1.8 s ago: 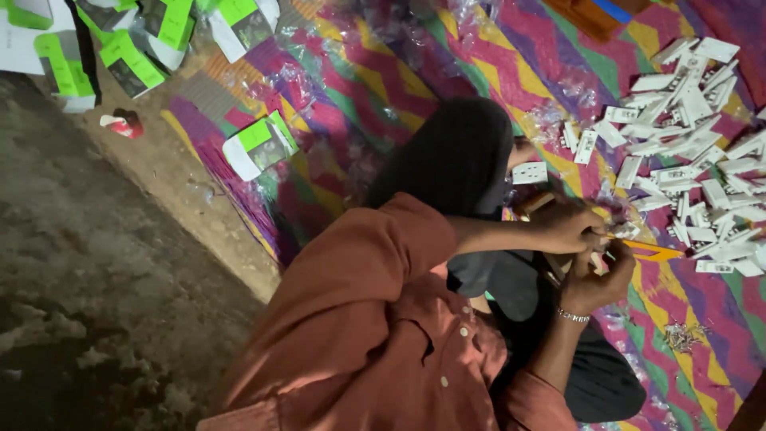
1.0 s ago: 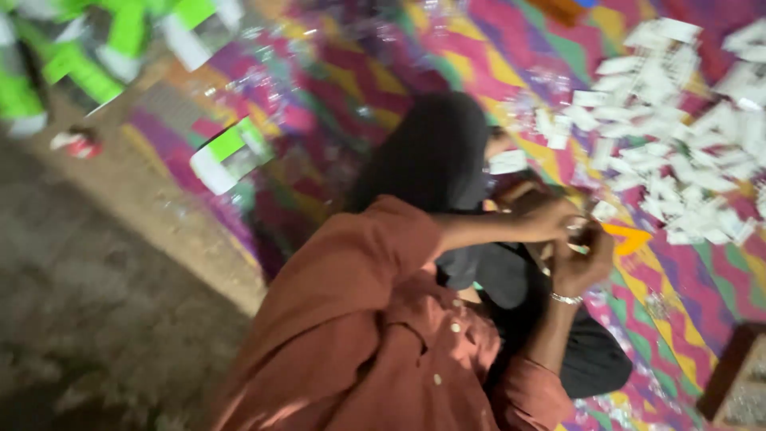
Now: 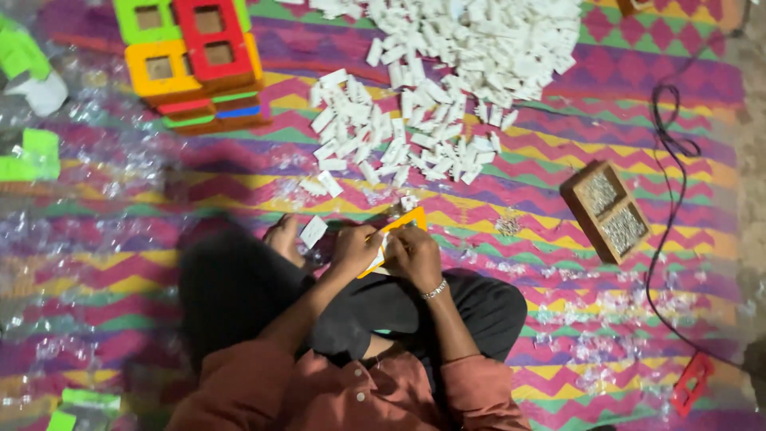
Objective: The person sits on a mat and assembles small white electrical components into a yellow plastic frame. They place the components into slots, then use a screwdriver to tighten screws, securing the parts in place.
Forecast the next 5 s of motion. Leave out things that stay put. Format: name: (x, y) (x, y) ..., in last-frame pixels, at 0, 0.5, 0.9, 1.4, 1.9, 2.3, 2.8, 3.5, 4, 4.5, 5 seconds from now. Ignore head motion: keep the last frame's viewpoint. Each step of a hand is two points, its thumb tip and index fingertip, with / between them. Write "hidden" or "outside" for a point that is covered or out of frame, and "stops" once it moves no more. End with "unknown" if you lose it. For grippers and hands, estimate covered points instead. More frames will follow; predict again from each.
yellow plastic switch frame with white modules: (393, 237) (394, 229) (393, 231) (390, 232) (389, 233) (388, 227) (399, 232) (370, 206) (390, 216) (392, 223) (390, 229)
left hand: (382, 233)/(378, 234) (381, 242)/(376, 235) (380, 243)/(375, 236) (377, 246)/(370, 234) (377, 246)/(370, 234) (369, 243)/(368, 224) (386, 249)/(383, 229) (362, 212)/(358, 208) (380, 229)/(378, 220) (379, 235)/(380, 226) (374, 230)/(373, 229)
right hand: (394, 239)/(395, 233) (390, 239)/(391, 236) (387, 239)/(391, 233) (382, 240)/(386, 237) (379, 244)/(387, 244) (371, 247)/(383, 236) (385, 236)/(396, 239) (418, 205)/(425, 220) (385, 235)/(392, 227) (382, 241)/(392, 231) (379, 242)/(389, 238)

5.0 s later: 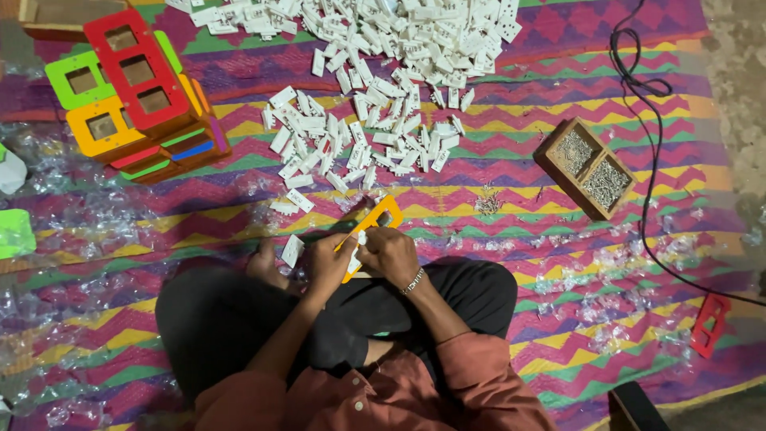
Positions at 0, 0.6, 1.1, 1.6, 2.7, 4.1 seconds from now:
right hand: (362, 247)/(371, 241) (362, 249)/(365, 224) (358, 248)/(363, 233) (356, 254)/(364, 237) (389, 212)/(377, 208) (388, 212)/(376, 212)

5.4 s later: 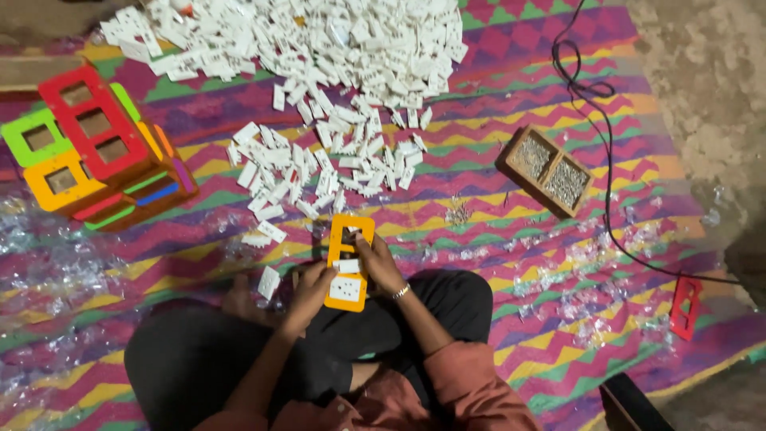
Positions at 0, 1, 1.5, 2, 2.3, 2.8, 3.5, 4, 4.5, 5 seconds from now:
yellow plastic switch frame with white modules: (348, 262) (354, 255) (364, 243) (358, 233) (365, 239) (362, 237) (365, 240) (365, 240) (372, 232) (367, 234)
left hand: (335, 269)/(340, 269) (334, 257)/(332, 266) (346, 258)/(328, 235) (358, 265)/(329, 231) (355, 272)/(330, 235) (351, 274)/(330, 234) (359, 274)/(323, 232) (358, 275)/(326, 234) (364, 278)/(337, 237) (368, 283)/(360, 253)
right hand: (359, 236)/(350, 236) (349, 249)/(343, 246) (368, 227)/(347, 231) (376, 232)/(351, 231) (375, 231)/(360, 228) (373, 231)/(352, 232) (375, 236)/(357, 234) (374, 238)/(355, 236) (386, 227)/(368, 223) (380, 228)/(362, 226)

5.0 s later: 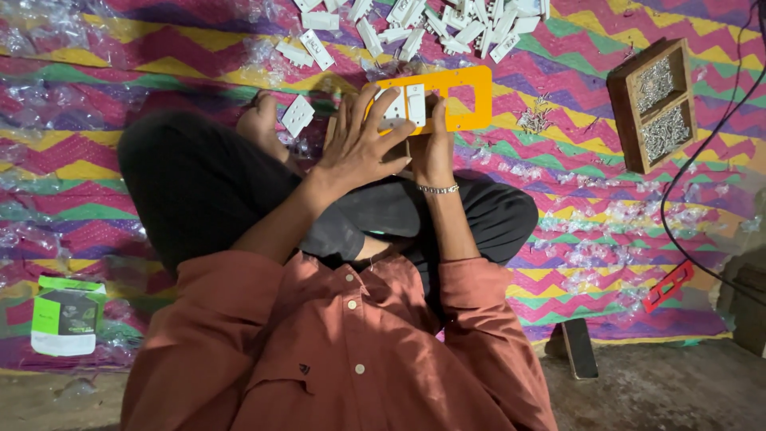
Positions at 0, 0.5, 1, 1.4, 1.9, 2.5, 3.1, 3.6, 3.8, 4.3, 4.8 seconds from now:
yellow plastic switch frame with white modules: (429, 102) (424, 106) (419, 109) (411, 109) stops
left hand: (406, 160)/(414, 124) (402, 147)/(392, 78) (393, 149)/(396, 90) (391, 148)/(394, 92) (419, 369)/(441, 333) (404, 362)/(427, 343) (395, 389)/(416, 366) (404, 382)/(430, 361) (413, 385)/(443, 363) (411, 396)/(438, 369) (414, 410)/(438, 375)
right hand: (447, 101)/(422, 88) (447, 101)/(414, 90) (431, 102)/(405, 92) (454, 98)/(442, 94) stops

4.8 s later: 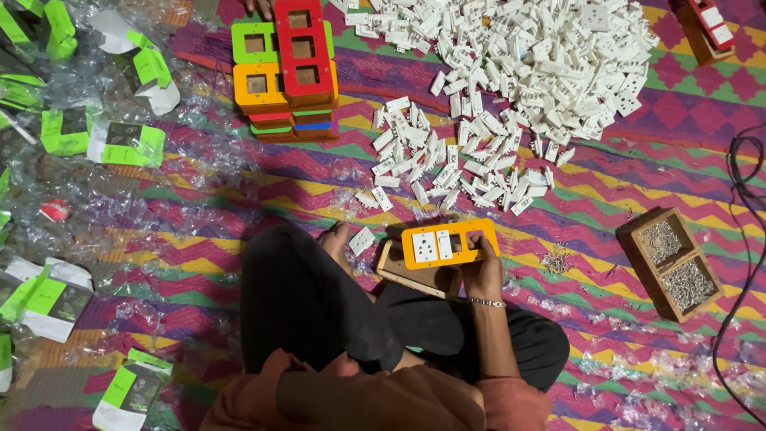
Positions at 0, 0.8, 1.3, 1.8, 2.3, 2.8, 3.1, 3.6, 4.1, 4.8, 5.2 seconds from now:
yellow plastic switch frame with white modules: (449, 244) (443, 247) (421, 244) (410, 258) (411, 261) (415, 269) stops
left hand: outside (429, 277)/(427, 231) (392, 272)/(395, 230) (382, 276)/(402, 235) (386, 277)/(401, 242) (386, 287)/(408, 251) (388, 287)/(408, 248) (390, 288)/(411, 248) (386, 285)/(409, 251) (390, 277)/(410, 248) (393, 275)/(411, 246)
right hand: (486, 237)/(475, 239) (476, 237)/(467, 234) (452, 236)/(446, 230) (472, 225)/(460, 223) (471, 225)/(460, 220) (469, 234)/(460, 229) (473, 241)/(466, 239) (468, 245)/(455, 246) (438, 269)/(429, 252) (431, 270)/(433, 252) (435, 262)/(438, 249)

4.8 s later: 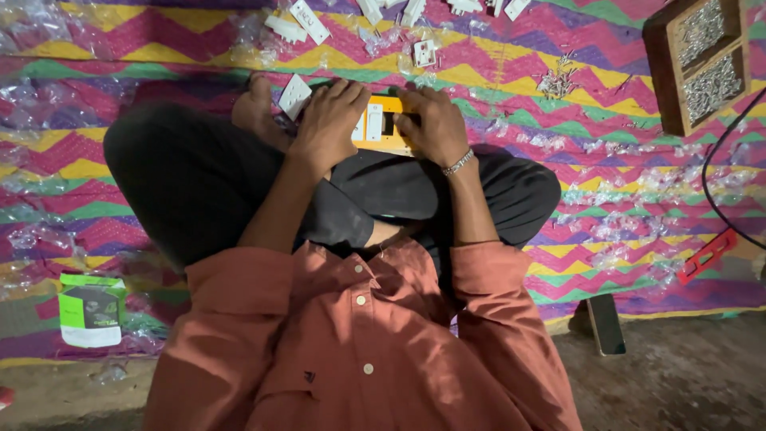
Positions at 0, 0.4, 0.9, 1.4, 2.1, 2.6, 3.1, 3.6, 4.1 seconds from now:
yellow plastic switch frame with white modules: (383, 123) (384, 120) (385, 118) (390, 117) (395, 116) (401, 117) (405, 118) (412, 121) (411, 121)
left hand: (348, 134)/(367, 93) (352, 132)/(368, 89) (357, 143)/(371, 84) (359, 139)/(372, 83) (358, 128)/(377, 82) (370, 126)/(384, 82) (374, 122)/(384, 83) unknown
right hand: (397, 119)/(398, 93) (402, 106)/(404, 88) (389, 101)/(399, 89) (393, 94)/(402, 83) (397, 101)/(409, 93) (398, 101)/(413, 91) (404, 101)/(419, 91) (407, 98)/(413, 88) (407, 98)/(411, 88)

